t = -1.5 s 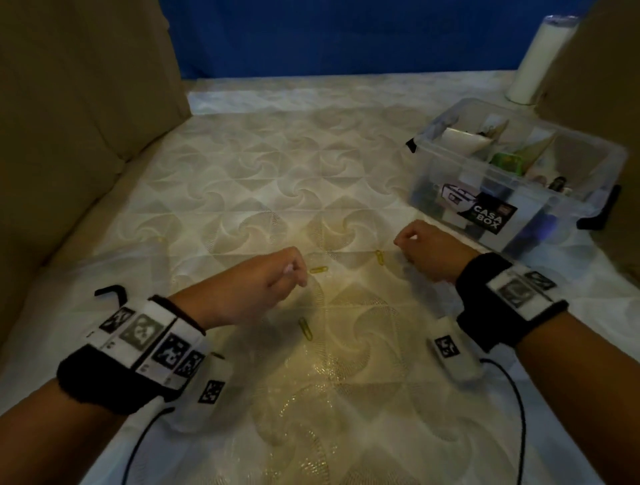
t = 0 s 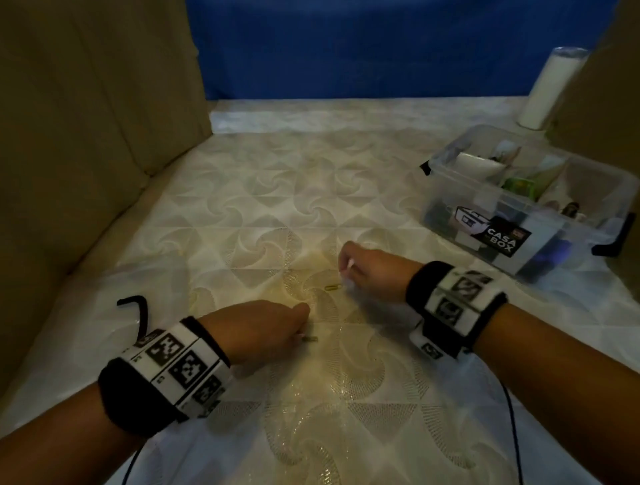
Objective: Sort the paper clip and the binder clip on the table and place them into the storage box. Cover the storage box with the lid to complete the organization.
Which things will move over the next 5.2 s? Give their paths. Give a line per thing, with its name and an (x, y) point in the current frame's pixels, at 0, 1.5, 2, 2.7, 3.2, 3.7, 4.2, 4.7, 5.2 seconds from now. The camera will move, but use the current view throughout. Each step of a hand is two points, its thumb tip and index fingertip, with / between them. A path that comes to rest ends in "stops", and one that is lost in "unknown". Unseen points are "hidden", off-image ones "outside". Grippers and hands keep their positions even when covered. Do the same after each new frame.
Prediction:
yellow paper clip: (309, 339) (327, 274) (457, 172) hidden hidden hidden hidden hidden hidden
clear lid with black handle: (120, 315) (120, 315) (120, 315) (120, 315) (120, 315) (120, 315) (143, 308) (326, 157) (517, 133)
left hand: (295, 337)/(294, 330) (326, 276)/(318, 277) (446, 170)/(436, 163) (487, 162)/(471, 157) (167, 296)/(162, 272) (125, 330)/(80, 309) (159, 311)/(132, 288) (292, 203)/(221, 133) (384, 129)/(389, 88)

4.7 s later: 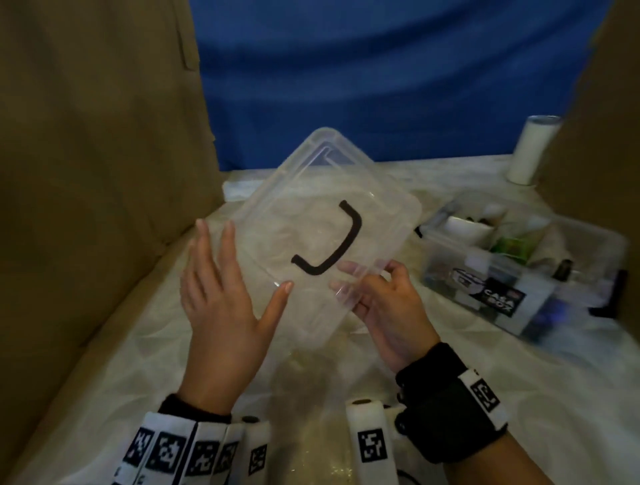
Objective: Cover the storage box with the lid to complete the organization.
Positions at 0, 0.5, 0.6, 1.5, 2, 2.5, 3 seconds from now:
clear plastic storage box: (518, 268) (518, 268) (518, 268) (448, 265) (444, 268) (446, 269) (441, 266)
clear lid with black handle: (322, 236) (483, 217) (518, 207) (450, 224) (447, 229) (448, 229) (443, 226)
left hand: (293, 279)/(230, 222) (373, 209)/(375, 176) (406, 191)/(413, 165) (385, 222)/(380, 214) (385, 225)/(365, 227) (431, 240)/(389, 224) (423, 239)/(380, 217)
right hand: (352, 276)/(364, 255) (619, 243)/(629, 225) (635, 240)/outside (528, 242)/(529, 219) (531, 247)/(523, 227) (507, 236)/(521, 228) (511, 231)/(534, 204)

